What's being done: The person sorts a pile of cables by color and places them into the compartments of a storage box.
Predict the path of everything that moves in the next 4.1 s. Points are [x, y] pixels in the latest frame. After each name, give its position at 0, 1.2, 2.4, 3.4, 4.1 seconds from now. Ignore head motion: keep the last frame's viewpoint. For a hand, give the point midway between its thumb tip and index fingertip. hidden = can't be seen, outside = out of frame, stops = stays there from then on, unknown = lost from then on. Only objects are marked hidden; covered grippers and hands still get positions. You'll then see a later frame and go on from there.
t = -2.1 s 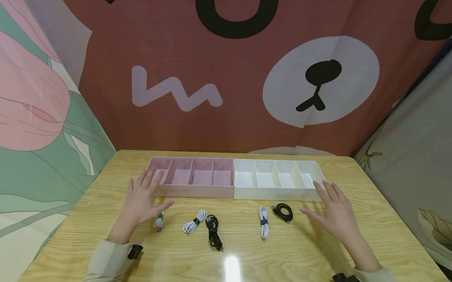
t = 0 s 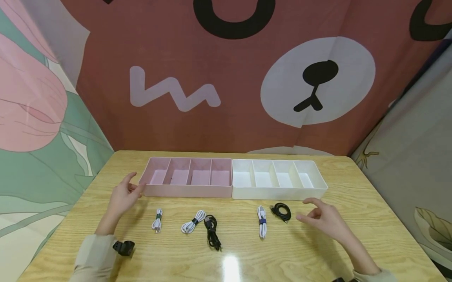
right hand: [302, 209] [290, 207] [285, 212] [289, 211] [292, 209]

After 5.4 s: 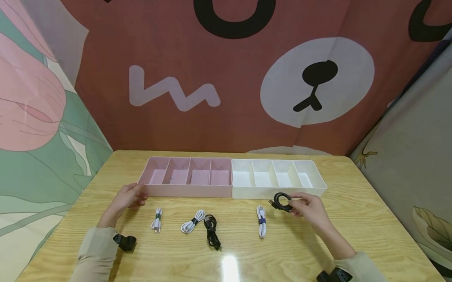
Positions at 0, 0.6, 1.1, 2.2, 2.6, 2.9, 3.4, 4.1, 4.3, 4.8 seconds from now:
coiled black cable: [282, 201] [278, 195] [272, 188] [254, 176] [247, 174] [242, 171] [233, 169] [225, 167] [223, 168] [221, 178]
right hand: [292, 200] [288, 193] [282, 187] [263, 175] [255, 172] [250, 169] [241, 167] [232, 165] stops

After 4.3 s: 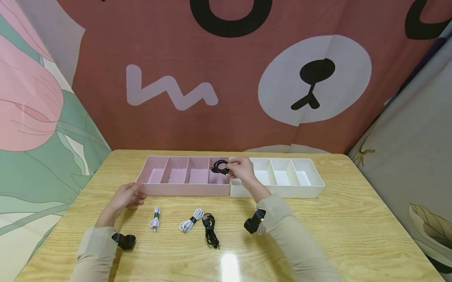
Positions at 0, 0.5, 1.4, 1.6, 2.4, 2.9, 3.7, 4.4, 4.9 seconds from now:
coiled black cable: [220, 167] [219, 176] stops
right hand: [228, 164] [228, 166] [228, 171] [228, 172] [227, 180] [223, 188] [218, 202] [215, 214] [213, 222]

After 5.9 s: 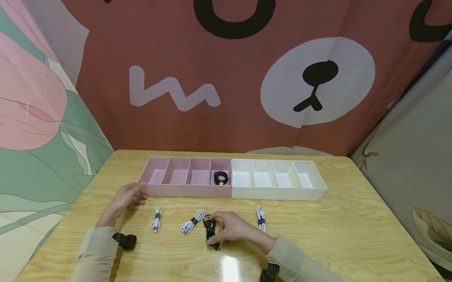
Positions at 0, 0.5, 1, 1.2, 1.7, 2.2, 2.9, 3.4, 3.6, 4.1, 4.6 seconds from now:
long bundled black cable: [210, 232] [210, 232] [210, 232] [210, 232] [209, 229] [208, 226] [206, 219] [205, 212] [204, 210] [203, 204] [201, 198]
right hand: [210, 231] [209, 232] [209, 233] [209, 233] [208, 231] [207, 226] [207, 220] [205, 213] [204, 210] [203, 205] [202, 199]

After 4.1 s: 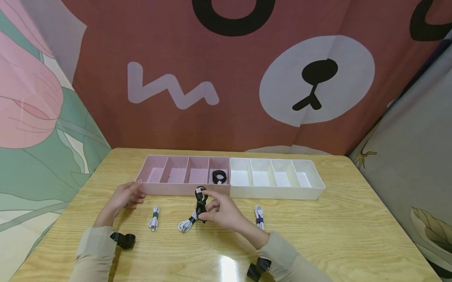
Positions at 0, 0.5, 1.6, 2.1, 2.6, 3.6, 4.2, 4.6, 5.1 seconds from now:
long bundled black cable: [201, 204] [199, 198] [198, 184] [197, 177] [197, 170] [201, 167] [201, 175] stops
right hand: [201, 204] [200, 198] [198, 184] [197, 176] [198, 169] [202, 165] [202, 169] stops

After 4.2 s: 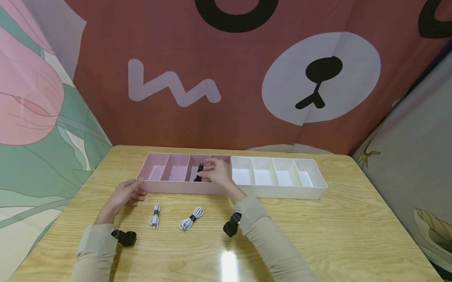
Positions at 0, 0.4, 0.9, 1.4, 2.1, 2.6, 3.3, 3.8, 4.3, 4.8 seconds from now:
right hand: [203, 167] [203, 169] [206, 168] [207, 168] [208, 170] [210, 172] [212, 175] [218, 179] [224, 186] [231, 191]

